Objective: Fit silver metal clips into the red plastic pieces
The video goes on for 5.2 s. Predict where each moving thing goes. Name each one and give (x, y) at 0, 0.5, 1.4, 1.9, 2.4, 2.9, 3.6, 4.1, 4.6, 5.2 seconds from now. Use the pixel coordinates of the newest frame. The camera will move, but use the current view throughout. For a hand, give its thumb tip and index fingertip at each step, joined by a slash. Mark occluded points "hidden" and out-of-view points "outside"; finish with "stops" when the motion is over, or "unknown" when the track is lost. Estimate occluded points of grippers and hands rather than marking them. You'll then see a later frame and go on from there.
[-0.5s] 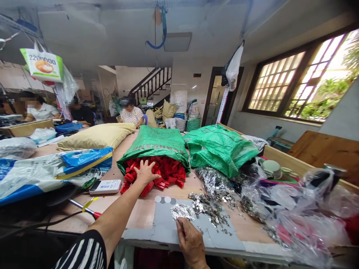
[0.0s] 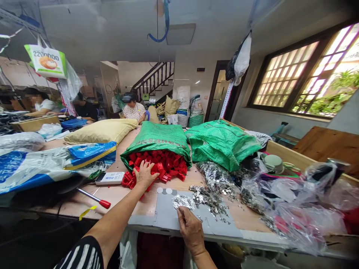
bunch of red plastic pieces: (137, 178) (135, 185) (147, 185) (149, 179) (146, 184) (145, 180) (143, 184) stops
red plastic piece: hidden hidden hidden hidden hidden hidden hidden (130, 207) (132, 210) (151, 223)
small yellow-handled tool: hidden hidden hidden hidden hidden hidden hidden (202, 210) (210, 219) (202, 223)
left hand: (158, 173)/(154, 164) (155, 182)/(152, 173) (160, 156)/(153, 147) (154, 161)/(153, 153) (152, 168)/(154, 160) (159, 165)/(153, 155) (149, 183)/(145, 173) (133, 209)/(131, 198) (134, 216)/(131, 202) (145, 220)/(152, 220)
right hand: (179, 211)/(177, 210) (179, 211)/(177, 211) (179, 213)/(176, 211) (179, 213)/(176, 211) (179, 212)/(176, 211) (179, 212)/(177, 211) (178, 212)/(177, 211) (200, 207)/(196, 209) (204, 216)/(202, 217) (194, 219)/(194, 220)

